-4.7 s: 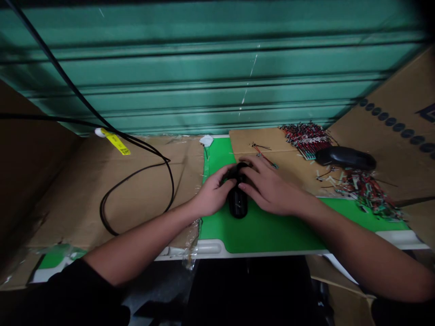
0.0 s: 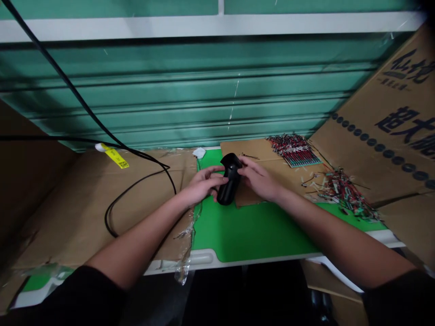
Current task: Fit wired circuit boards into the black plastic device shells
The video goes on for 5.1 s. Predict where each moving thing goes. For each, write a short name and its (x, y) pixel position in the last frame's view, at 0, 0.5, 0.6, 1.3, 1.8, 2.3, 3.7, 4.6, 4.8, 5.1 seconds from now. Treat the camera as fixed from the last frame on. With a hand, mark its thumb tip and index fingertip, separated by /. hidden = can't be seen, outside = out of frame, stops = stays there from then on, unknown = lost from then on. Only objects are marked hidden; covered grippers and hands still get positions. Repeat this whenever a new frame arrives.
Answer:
black plastic device shell: (228, 179) (220, 192) (218, 191) (216, 197) stops
small circuit board with red and black wires: (249, 159) (249, 159) (248, 160) (237, 165) (232, 169) (235, 170) (236, 173) (240, 173) (235, 175) (230, 177)
small circuit board with red and black wires: hidden hidden hidden (232, 165) (225, 172) (228, 172) (226, 176) (196, 157) (195, 162) (195, 162)
left hand: (230, 179)/(226, 170) (216, 183)/(212, 185) (212, 182)/(210, 180) (224, 179)/(223, 180) (227, 183)/(227, 186) (225, 184)/(226, 185) (223, 187)/(220, 190) (196, 164)/(193, 168) (203, 167)/(201, 166) (231, 183)/(228, 184)
right hand: (237, 170)/(230, 162) (237, 179)/(232, 171) (248, 171)/(246, 167) (240, 173)/(247, 173) (229, 178)/(236, 181) (232, 178)/(236, 181) (228, 184)/(235, 186) (239, 184)/(243, 185) (234, 188)/(239, 188) (227, 194)/(233, 196)

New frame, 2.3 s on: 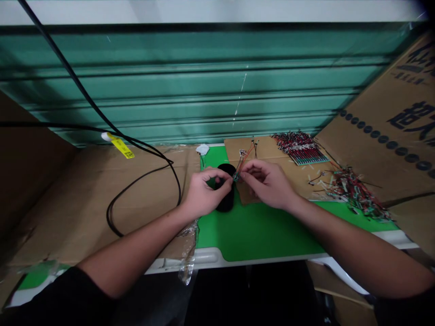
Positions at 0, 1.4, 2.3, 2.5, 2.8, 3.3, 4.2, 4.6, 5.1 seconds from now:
small circuit board with red and black wires: (241, 166) (242, 169) (246, 169) (241, 172) (236, 173) (241, 169) (233, 179) (234, 175) (239, 157)
small circuit board with red and black wires: (239, 165) (236, 169) (202, 151) (202, 156) stops
left hand: (231, 180)/(232, 182) (229, 183)/(226, 186) (200, 160)/(197, 164) (208, 162)/(206, 162) (238, 178)/(235, 180) (226, 172)/(224, 177) (231, 170)/(224, 177) (231, 170)/(223, 177) (226, 169)/(217, 169)
right hand: (239, 174)/(242, 177) (234, 179)/(241, 182) (245, 180)/(250, 182) (240, 185)/(246, 184) (233, 191)/(239, 192) (237, 174)/(243, 179) (238, 176)/(243, 181) (243, 171)/(248, 174) (246, 165)/(250, 163)

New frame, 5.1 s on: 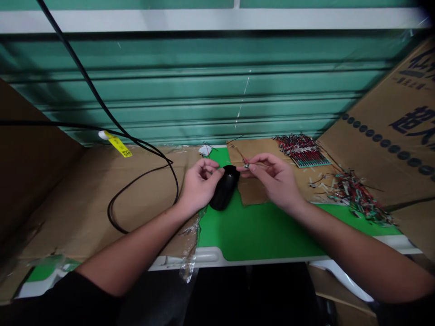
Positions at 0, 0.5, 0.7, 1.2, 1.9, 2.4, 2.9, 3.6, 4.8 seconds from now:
black plastic device shell: (224, 188) (226, 187) (224, 184) (229, 182) (232, 188) (231, 188) (231, 187) (231, 188) (234, 191)
small circuit board with red and black wires: (241, 158) (249, 152) (246, 153) (242, 160) (249, 173) (248, 175) (249, 181) (249, 184) (253, 194)
left hand: (228, 170)/(219, 169) (233, 192)/(222, 172) (234, 184)/(227, 183) (237, 184)/(235, 178) (243, 195)/(245, 177) (241, 195)/(242, 181) (241, 193)/(241, 179) (240, 196)/(238, 183) (238, 200)/(239, 177)
right hand: (248, 166)/(251, 164) (248, 166)/(255, 158) (247, 169)/(251, 158) (241, 179)/(241, 165) (238, 188)/(243, 177) (240, 188)/(240, 182) (242, 185)/(236, 181) (245, 188)/(235, 186) (235, 188)/(243, 190)

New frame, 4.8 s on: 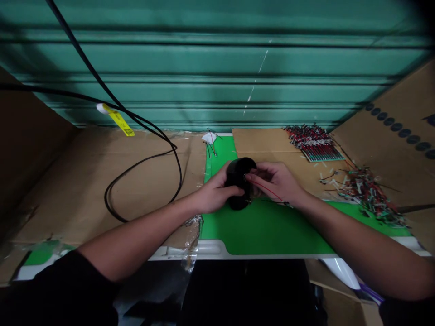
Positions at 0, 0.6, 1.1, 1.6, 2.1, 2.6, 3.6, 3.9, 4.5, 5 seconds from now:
black plastic device shell: (240, 184) (234, 176) (238, 184) (246, 192) (244, 194) (243, 194) (241, 187) stops
small circuit board with red and black wires: (261, 187) (257, 172) (257, 179) (253, 172) (252, 166) (252, 166) hidden hidden hidden hidden
left hand: (244, 192)/(245, 168) (243, 170)/(239, 168) (248, 187)/(242, 167) (253, 185)/(253, 177) (249, 181)/(252, 176) (251, 183)/(253, 179) (245, 178)/(246, 167) (244, 178)/(244, 166) (244, 177)/(241, 167) (244, 178)/(242, 169)
right hand: (242, 181)/(249, 183) (256, 177)/(251, 163) (258, 178)/(260, 178) (248, 174)/(258, 181) (251, 169)/(251, 159) (258, 169)/(250, 159) (250, 181)/(242, 164) (246, 220)/(242, 152) (241, 203)/(237, 162) (240, 205)/(235, 167)

